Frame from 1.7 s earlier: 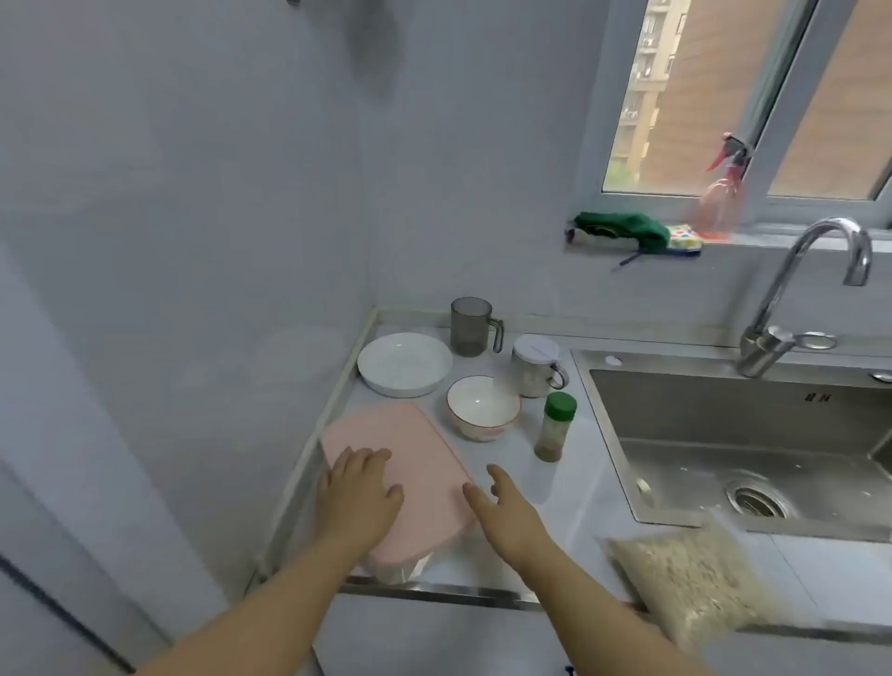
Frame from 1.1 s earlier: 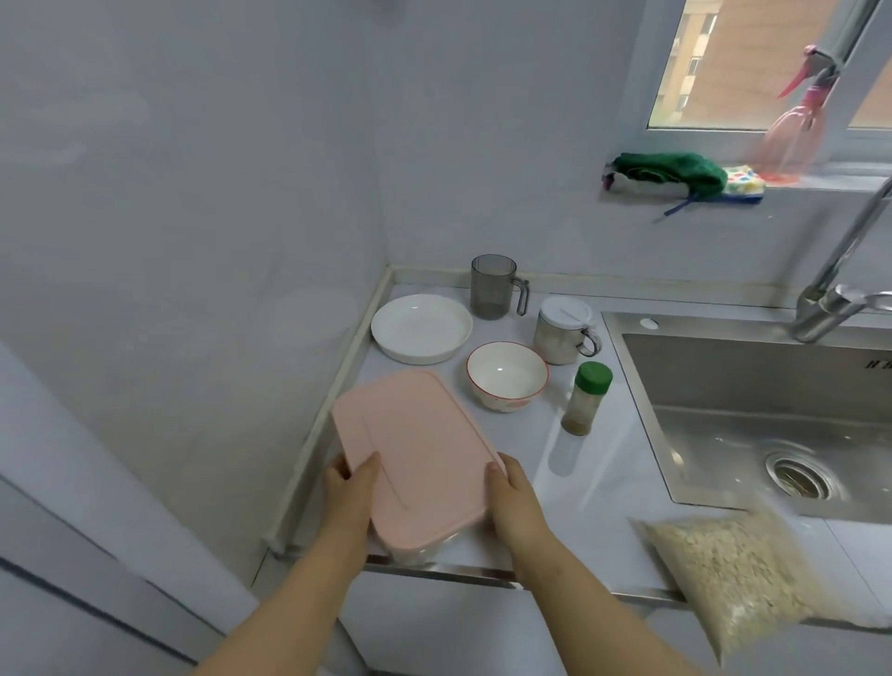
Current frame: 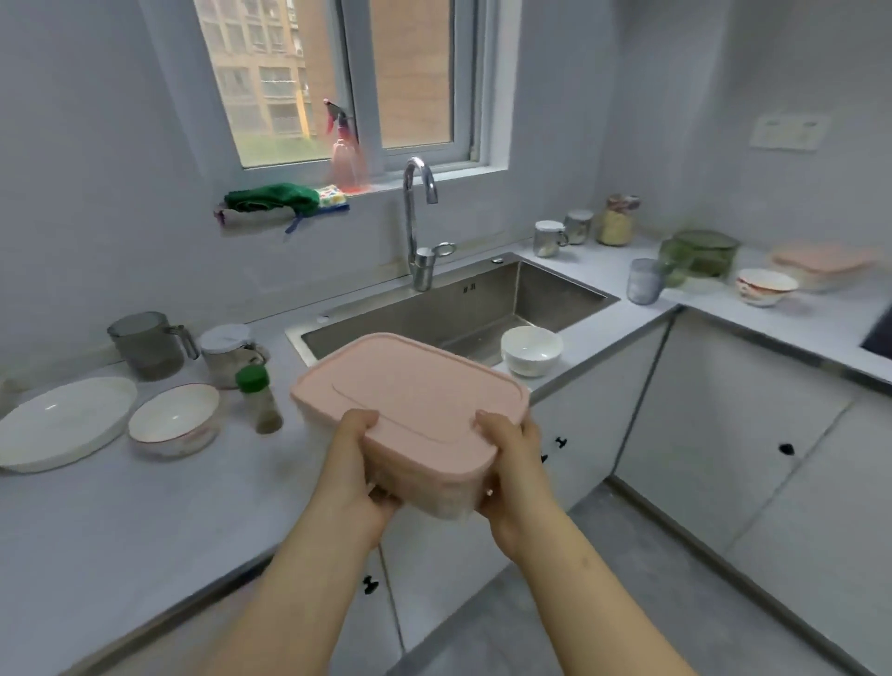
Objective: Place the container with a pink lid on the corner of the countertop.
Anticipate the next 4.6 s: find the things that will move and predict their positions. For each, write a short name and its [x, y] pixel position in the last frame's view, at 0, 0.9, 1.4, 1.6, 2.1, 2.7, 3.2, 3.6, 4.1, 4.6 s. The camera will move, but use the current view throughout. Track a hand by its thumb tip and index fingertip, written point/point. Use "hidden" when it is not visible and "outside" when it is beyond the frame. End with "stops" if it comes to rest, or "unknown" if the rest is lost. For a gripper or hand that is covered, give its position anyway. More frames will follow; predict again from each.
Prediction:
container with pink lid: [414, 415] outside outside outside outside hidden hidden hidden hidden hidden
left hand: [384, 417]/[385, 421] outside outside outside outside outside unknown
right hand: [475, 417]/[490, 393] outside outside outside unknown

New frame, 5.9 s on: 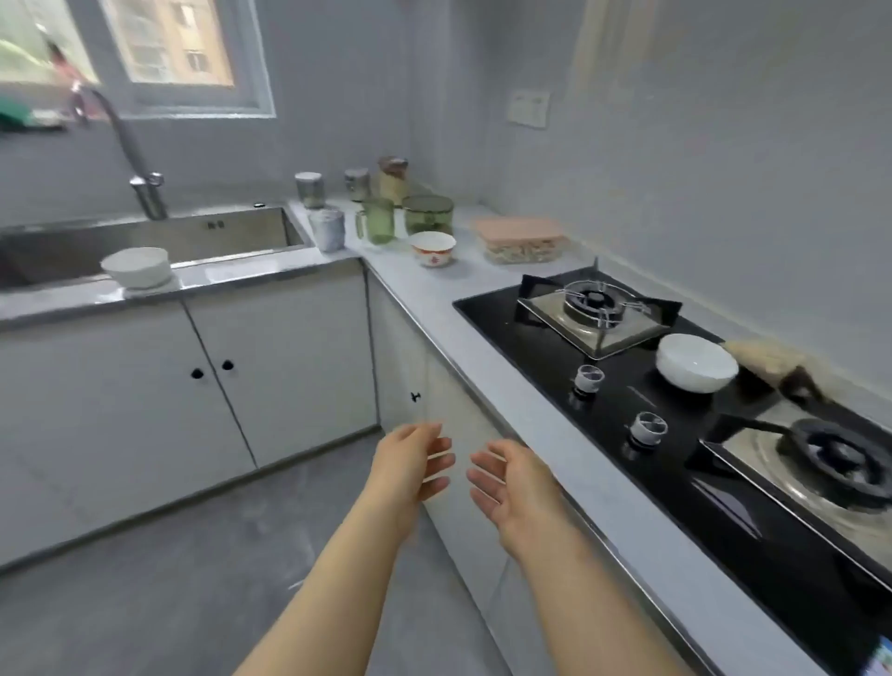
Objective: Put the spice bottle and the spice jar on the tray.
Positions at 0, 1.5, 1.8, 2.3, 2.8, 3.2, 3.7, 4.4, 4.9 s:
left hand: [435, 425]/[445, 427] outside outside outside outside outside outside outside outside
right hand: [488, 446]/[479, 445] outside outside outside outside outside outside outside outside

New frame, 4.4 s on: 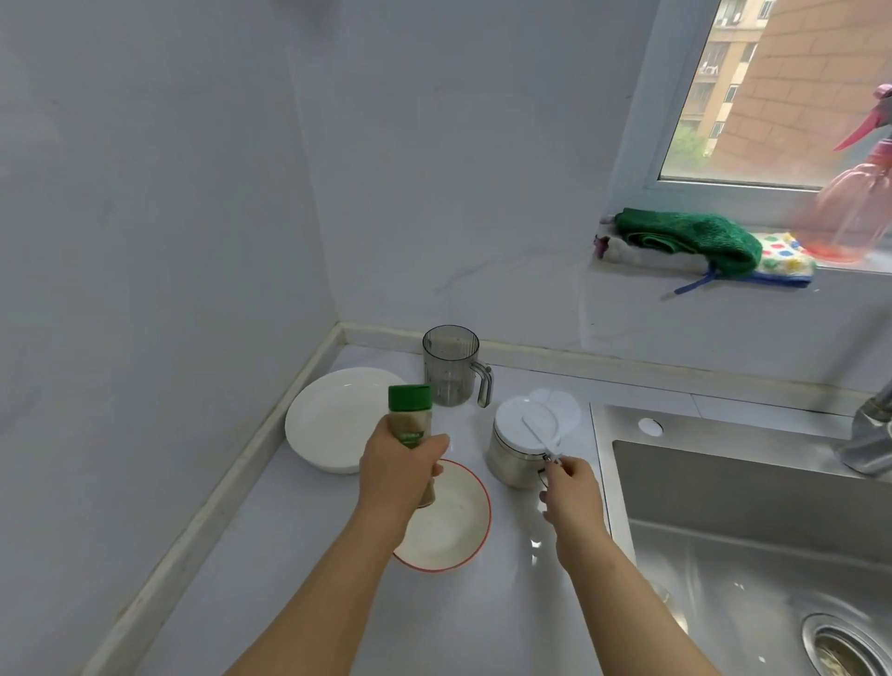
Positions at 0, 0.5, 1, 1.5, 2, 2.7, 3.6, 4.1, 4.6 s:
spice bottle with green cap: [411, 435] [435, 437] [518, 443] outside hidden hidden hidden hidden hidden
spice jar with white lid and handle: [523, 442] [520, 447] [603, 480] outside hidden hidden hidden hidden hidden
left hand: [443, 434]/[428, 425] [454, 450]/[449, 435] [537, 463]/[533, 451] outside unknown
right hand: [549, 466]/[541, 462] [532, 488]/[529, 495] [637, 527]/[640, 546] outside unknown

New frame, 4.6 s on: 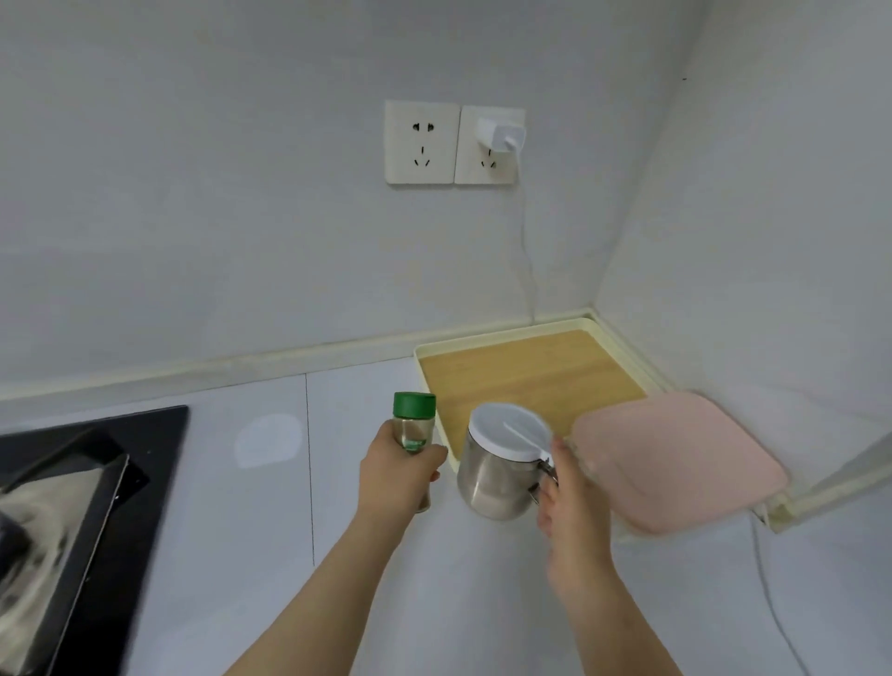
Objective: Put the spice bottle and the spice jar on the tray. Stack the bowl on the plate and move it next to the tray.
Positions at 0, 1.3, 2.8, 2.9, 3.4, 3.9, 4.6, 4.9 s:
spice bottle with green cap: [414, 439] [402, 336] hidden [466, 426] hidden hidden hidden hidden
spice jar with white lid and handle: [503, 461] [446, 340] [446, 340] [446, 340] hidden hidden hidden hidden
left hand: [439, 449]/[426, 438] [417, 346]/[398, 342] [339, 393]/[349, 375] [271, 419]/[282, 397] outside unknown
right hand: [543, 434]/[541, 465] [480, 318]/[480, 312] [392, 385]/[405, 363] [324, 408]/[333, 390] outside unknown

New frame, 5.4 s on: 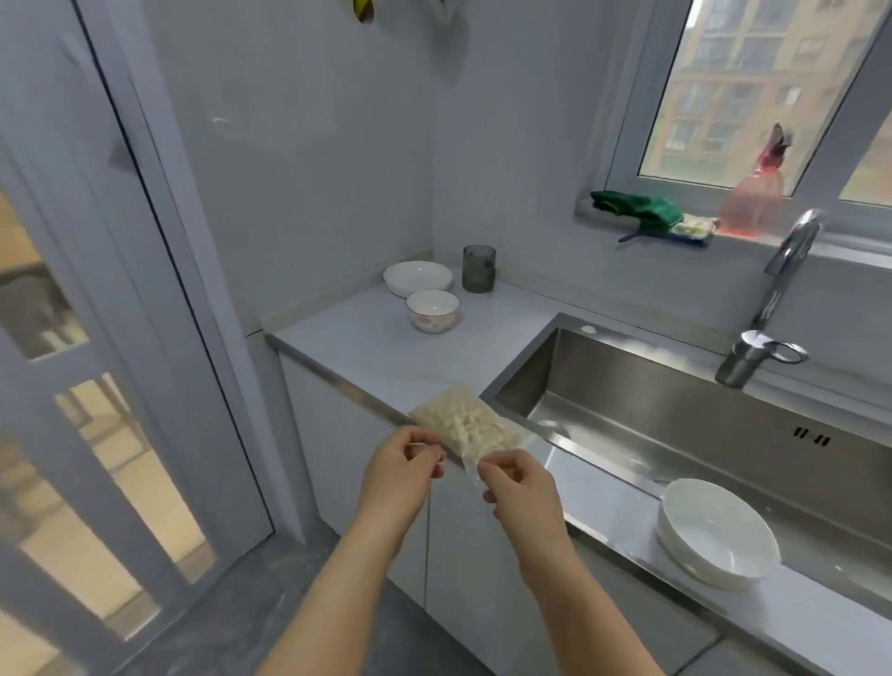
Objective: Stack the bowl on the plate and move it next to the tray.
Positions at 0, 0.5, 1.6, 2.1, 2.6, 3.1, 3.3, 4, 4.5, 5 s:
white bowl with red rim: [432, 311] [432, 311] [430, 305] [440, 299] [408, 268] [404, 277] [404, 276] [408, 285] [415, 287] [460, 270]
white plate: [417, 277] [417, 277] [417, 277] [412, 281] [395, 298] [400, 304] [400, 306] [404, 309] [409, 313] [452, 302]
left hand: [432, 444]/[445, 437] [371, 298]/[379, 293] [400, 294]/[404, 281] [399, 291]/[399, 298] [379, 267]/[383, 266] [381, 272]/[384, 274] [375, 272]/[378, 272] [375, 291]/[375, 296] [380, 292]/[379, 301] [426, 272]/[432, 278]
right hand: [482, 459]/[477, 459] [410, 315]/[406, 311] [448, 306]/[449, 305] [460, 306]/[451, 303] [425, 278]/[422, 275] [418, 288]/[415, 284] [423, 282]/[420, 283] [431, 302]/[432, 306] [437, 304]/[433, 307] [469, 308]/[465, 307]

